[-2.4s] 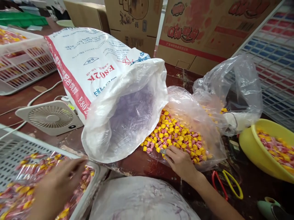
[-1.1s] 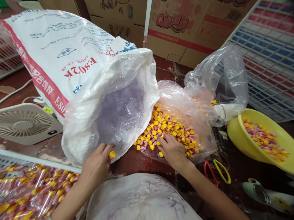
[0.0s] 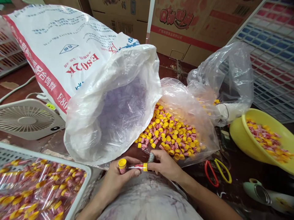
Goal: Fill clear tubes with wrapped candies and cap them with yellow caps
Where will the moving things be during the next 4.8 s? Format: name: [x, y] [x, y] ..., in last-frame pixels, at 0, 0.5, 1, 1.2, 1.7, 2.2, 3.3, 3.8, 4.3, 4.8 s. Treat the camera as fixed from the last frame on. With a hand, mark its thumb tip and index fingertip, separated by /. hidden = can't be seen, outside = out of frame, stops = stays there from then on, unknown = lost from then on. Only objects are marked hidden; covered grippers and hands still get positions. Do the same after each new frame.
clear tube: hidden hidden hidden hidden [130, 159] [135, 174] hidden hidden hidden hidden
yellow cap with pink candy: hidden hidden hidden hidden hidden [141, 172] [126, 173] hidden hidden hidden
right hand: [144, 165]/[151, 164] [162, 153]/[163, 154] [164, 147]/[163, 150] [164, 147]/[162, 151] [155, 147]/[158, 150] [144, 170]/[148, 170] [143, 164]/[148, 164] [151, 145]/[153, 146] [149, 143]/[152, 144] [152, 145]/[154, 142]

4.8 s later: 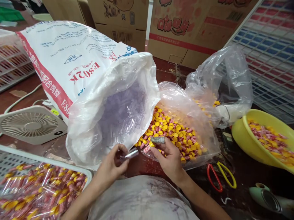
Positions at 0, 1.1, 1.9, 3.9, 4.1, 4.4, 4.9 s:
clear tube: [130, 155] hidden [130, 167] [120, 174] hidden hidden hidden
yellow cap with pink candy: [149, 147] [115, 141] [132, 163] [120, 169] [108, 182] hidden hidden
yellow cap with pink candy: hidden hidden [142, 157] [129, 164] [118, 177] hidden hidden
clear tube: hidden hidden [138, 162] [128, 169] hidden hidden hidden
yellow cap with pink candy: hidden hidden hidden [137, 158] [126, 169] hidden hidden
clear tube: hidden hidden hidden [137, 165] [127, 174] hidden hidden
left hand: [129, 157]/[129, 153] [106, 139]/[117, 134] [140, 164]/[143, 157] [138, 169]/[134, 168] [125, 179]/[120, 180] unknown
right hand: [150, 148]/[153, 145] [164, 137]/[165, 138] [146, 153]/[149, 159] [129, 181]/[135, 158] [125, 191]/[126, 165] [158, 152]/[159, 152] [170, 138]/[171, 141]

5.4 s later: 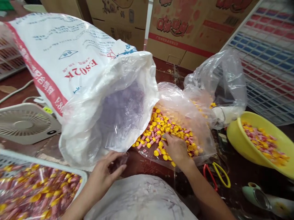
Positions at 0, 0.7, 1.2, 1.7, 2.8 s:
clear tube: [121, 159] [135, 166] [136, 168] [140, 168] hidden
yellow cap with pink candy: hidden [144, 158] [142, 161] [140, 158] [129, 158]
left hand: [124, 163]/[125, 156] [137, 173]/[142, 161] [142, 169]/[145, 165] [148, 165]/[148, 165] [141, 158]/[140, 161]
right hand: [165, 140]/[165, 140] [149, 151]/[153, 158] [146, 152]/[151, 159] [132, 179]/[138, 158] [137, 165]/[137, 153]

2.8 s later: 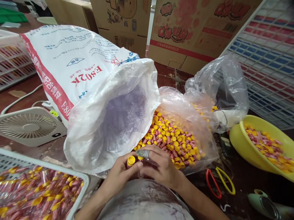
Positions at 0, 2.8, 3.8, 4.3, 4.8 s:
right hand: [139, 168]/[139, 156] [168, 146]/[168, 147] [131, 177]/[136, 155] [180, 148]/[180, 151] [170, 154]/[170, 152]

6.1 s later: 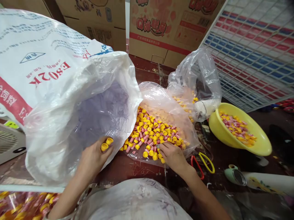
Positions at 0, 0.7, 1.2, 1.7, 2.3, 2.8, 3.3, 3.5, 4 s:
yellow cap with pink candy: [104, 147] [119, 163] hidden hidden hidden hidden hidden hidden hidden
yellow cap with pink candy: [109, 141] [126, 156] hidden hidden hidden hidden hidden hidden hidden
clear tube: hidden hidden hidden hidden [112, 153] [128, 166] hidden hidden hidden
yellow cap with pink candy: hidden hidden hidden hidden [137, 147] [129, 157] [114, 150] [114, 138] [108, 157]
left hand: [114, 145]/[112, 141] [136, 160]/[136, 159] unknown
right hand: [161, 150]/[160, 152] [126, 181]/[133, 155] [161, 154]/[161, 151] [157, 149]/[160, 151] [141, 149]/[143, 146] [130, 164]/[130, 156] [136, 162]/[138, 143] [159, 143]/[157, 144] [154, 143]/[155, 139]

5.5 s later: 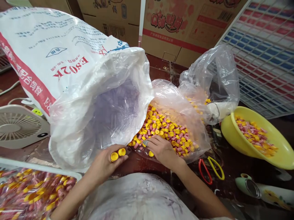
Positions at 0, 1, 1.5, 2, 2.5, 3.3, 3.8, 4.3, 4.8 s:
yellow cap with pink candy: [114, 157] [122, 160] hidden hidden hidden hidden hidden hidden hidden
yellow cap with pink candy: [122, 152] [130, 154] hidden hidden hidden hidden hidden hidden hidden
clear tube: [130, 150] [137, 164] hidden hidden hidden hidden hidden hidden hidden
yellow cap with pink candy: hidden hidden hidden hidden hidden [139, 150] [138, 124] [136, 148] [137, 132]
clear tube: hidden hidden hidden hidden hidden hidden hidden [144, 149] [139, 157]
yellow cap with pink candy: hidden hidden hidden hidden hidden hidden hidden [148, 139] [138, 151]
left hand: [127, 154]/[127, 151] [139, 158]/[140, 156] unknown
right hand: [147, 149]/[146, 148] [132, 176]/[136, 153] [157, 141]/[159, 139] [162, 139]/[164, 140] [164, 143]/[165, 144] [131, 171]/[137, 146] [162, 127]/[159, 126] [152, 137]/[150, 134] [132, 174]/[137, 147]

